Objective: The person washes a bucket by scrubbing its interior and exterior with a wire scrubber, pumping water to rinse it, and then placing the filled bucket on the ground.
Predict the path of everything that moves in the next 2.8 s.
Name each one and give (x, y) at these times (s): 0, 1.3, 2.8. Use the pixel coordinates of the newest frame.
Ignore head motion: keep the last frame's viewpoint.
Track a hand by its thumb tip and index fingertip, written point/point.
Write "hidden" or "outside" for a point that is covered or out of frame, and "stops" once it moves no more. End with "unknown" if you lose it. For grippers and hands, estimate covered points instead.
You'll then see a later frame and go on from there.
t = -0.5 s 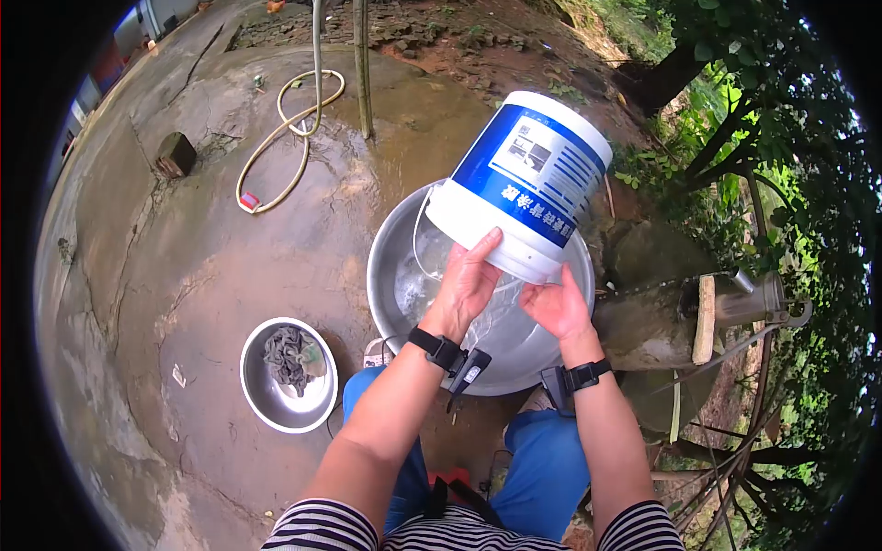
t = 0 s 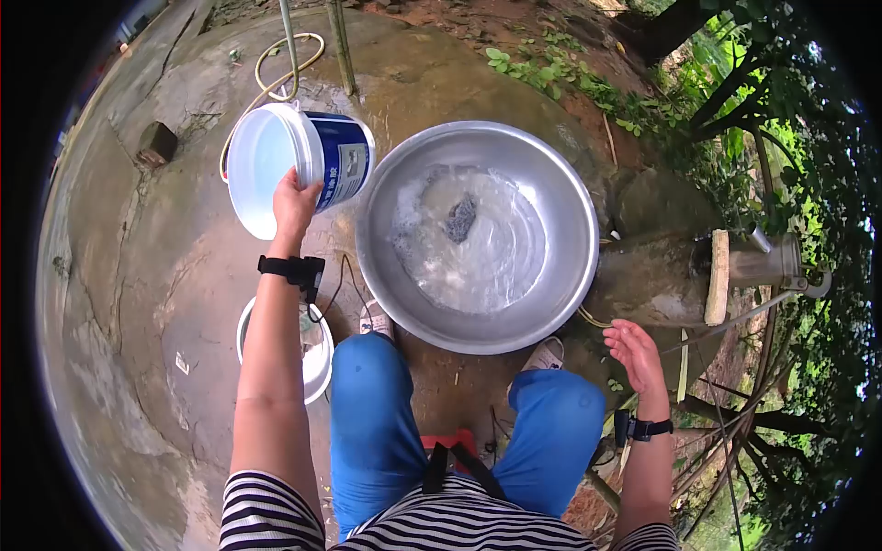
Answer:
white plastic bucket with blue label: (300, 165) (182, 459) (236, 524)
left hand: (320, 179)/(311, 165) (185, 459)/(176, 458) (249, 523)/(232, 527)
right hand: (625, 324)/(615, 319) (478, 358)/(474, 353) (530, 477)/(528, 469)

